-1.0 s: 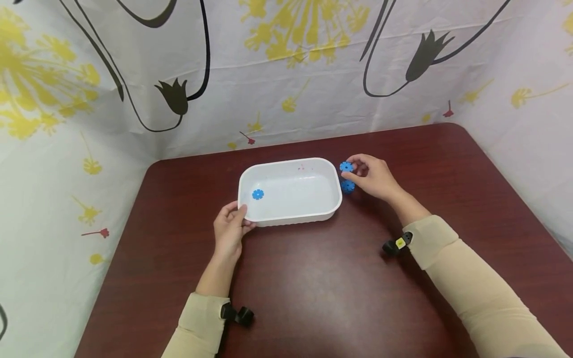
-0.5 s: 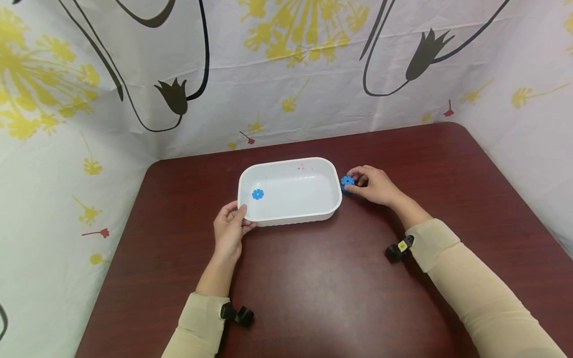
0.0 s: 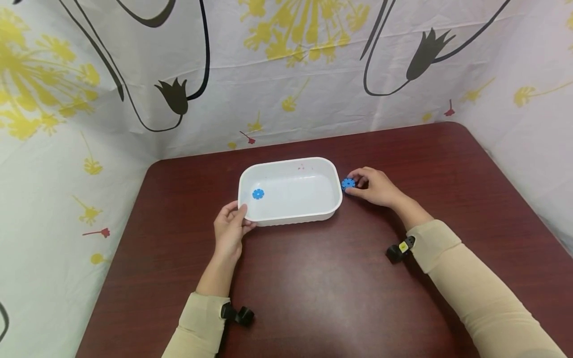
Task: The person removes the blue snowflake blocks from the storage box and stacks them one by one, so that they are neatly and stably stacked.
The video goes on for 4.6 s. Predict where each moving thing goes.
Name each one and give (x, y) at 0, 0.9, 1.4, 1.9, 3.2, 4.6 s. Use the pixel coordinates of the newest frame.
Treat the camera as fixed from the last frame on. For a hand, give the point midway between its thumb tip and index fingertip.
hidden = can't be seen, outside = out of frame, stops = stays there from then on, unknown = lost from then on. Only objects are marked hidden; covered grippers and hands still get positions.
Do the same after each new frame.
blue snowflake block: (258, 194) (258, 194) (258, 194) (258, 194) (270, 192) (291, 192)
right hand: (353, 185) (309, 165) (286, 173) (271, 180) (277, 196) (296, 195)

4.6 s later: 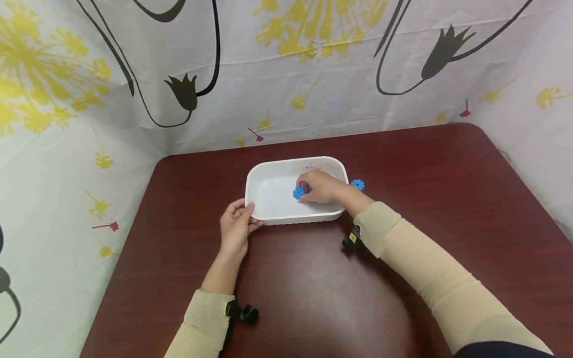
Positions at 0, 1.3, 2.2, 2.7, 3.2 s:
blue snowflake block: (299, 192) (330, 167) (356, 169) (359, 183) (358, 184)
right hand: (304, 195) (334, 170) (360, 171) (364, 184) (364, 186)

